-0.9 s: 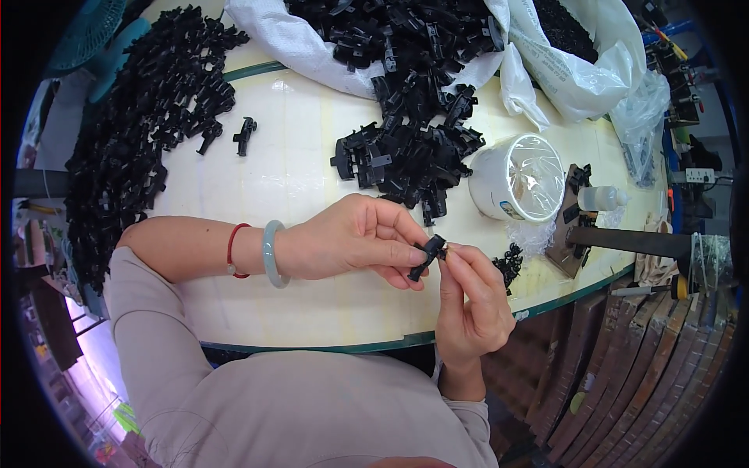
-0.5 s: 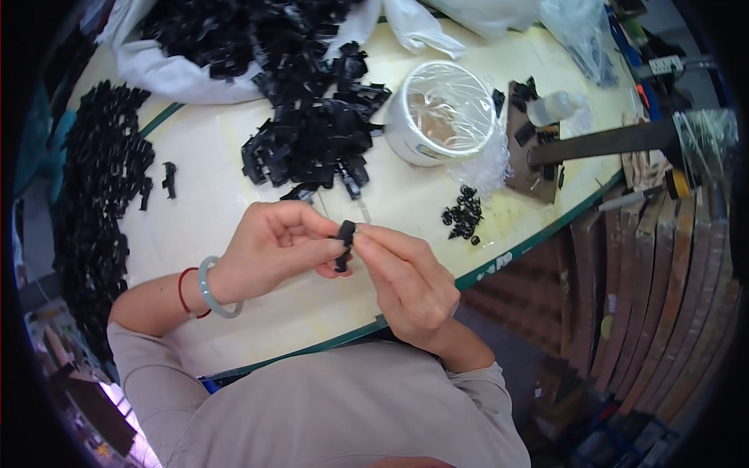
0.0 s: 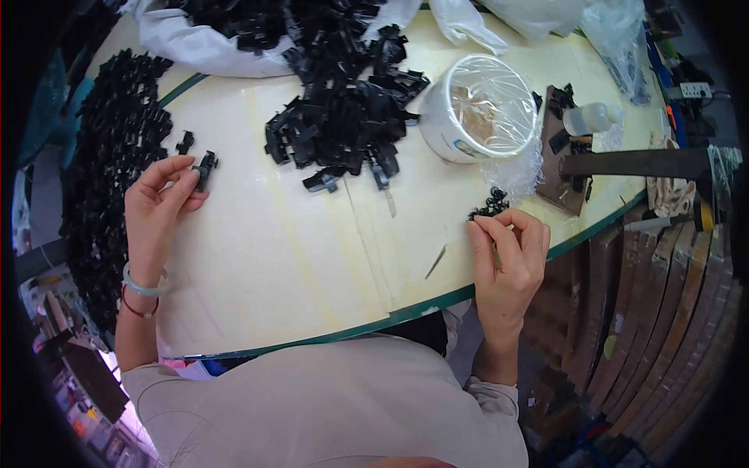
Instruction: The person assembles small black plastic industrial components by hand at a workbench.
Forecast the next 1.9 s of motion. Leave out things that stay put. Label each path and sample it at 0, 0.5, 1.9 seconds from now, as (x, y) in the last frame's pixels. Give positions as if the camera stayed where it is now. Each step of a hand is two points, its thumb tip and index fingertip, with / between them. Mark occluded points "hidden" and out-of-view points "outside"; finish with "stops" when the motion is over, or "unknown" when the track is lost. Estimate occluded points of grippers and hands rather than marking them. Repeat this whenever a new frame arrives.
tiny black plastic insert: hidden (490, 205) (383, 260)
left hand: (191, 178)/(194, 161) (285, 225)/(294, 213) (368, 266)/(372, 277)
right hand: (477, 229)/(486, 222) (490, 216)/(500, 199) (390, 265)/(390, 253)

